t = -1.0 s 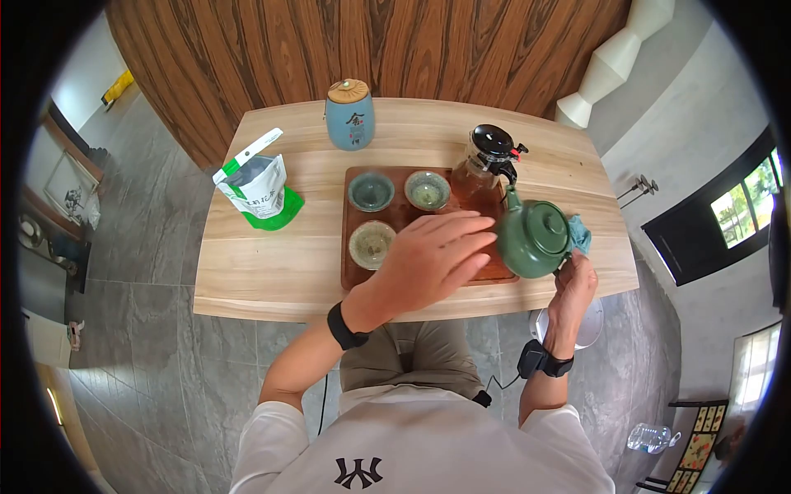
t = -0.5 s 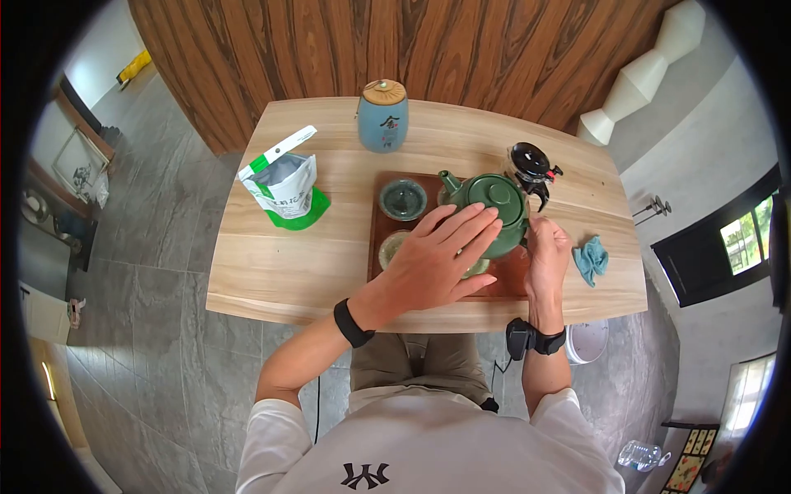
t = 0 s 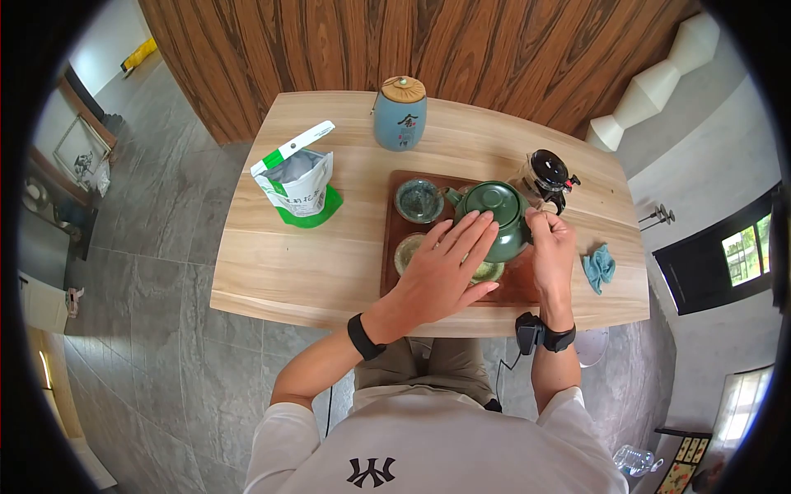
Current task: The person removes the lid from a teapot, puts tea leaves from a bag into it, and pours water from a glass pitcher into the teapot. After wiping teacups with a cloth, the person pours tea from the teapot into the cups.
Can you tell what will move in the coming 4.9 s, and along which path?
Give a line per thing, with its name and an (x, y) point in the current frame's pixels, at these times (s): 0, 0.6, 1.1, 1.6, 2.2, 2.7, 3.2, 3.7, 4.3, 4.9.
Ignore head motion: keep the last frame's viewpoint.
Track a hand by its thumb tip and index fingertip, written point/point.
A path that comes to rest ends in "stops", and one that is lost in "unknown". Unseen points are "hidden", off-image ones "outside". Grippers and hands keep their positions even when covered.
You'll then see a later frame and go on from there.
green ceramic teapot: (492, 219) (490, 217) (494, 213) (531, 246) (532, 250) (535, 247) (544, 279) (541, 298) (544, 290) (489, 287)
right hand: (534, 206)/(528, 230) (535, 205)/(528, 228) (546, 217)/(536, 236) (580, 244)/(567, 267) (573, 242)/(559, 262) (577, 249)/(565, 268) (589, 281)/(582, 305) (580, 296)/(575, 322) (590, 300)/(582, 326) (531, 283)/(528, 308)

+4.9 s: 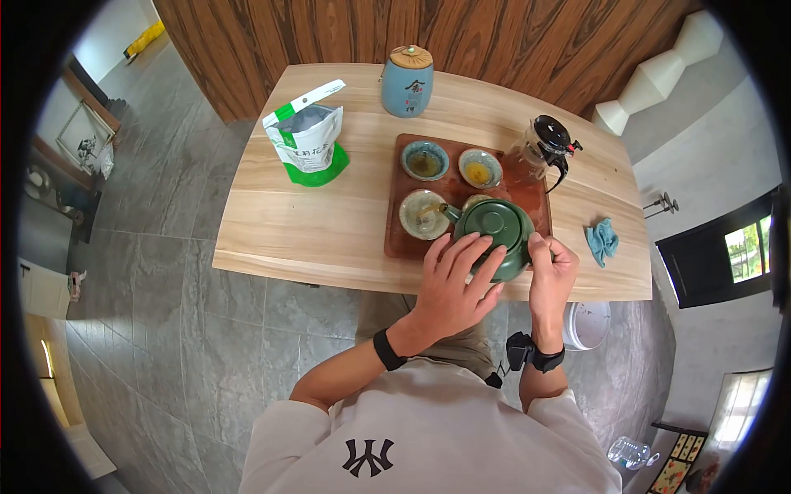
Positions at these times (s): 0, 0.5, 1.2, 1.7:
left hand: (495, 285)/(502, 248) (497, 284)/(506, 249) (509, 281)/(521, 244) (504, 286)/(511, 244)
right hand: (536, 235)/(534, 261) (540, 233)/(540, 262) (554, 232)/(548, 259) (543, 230)/(540, 256)

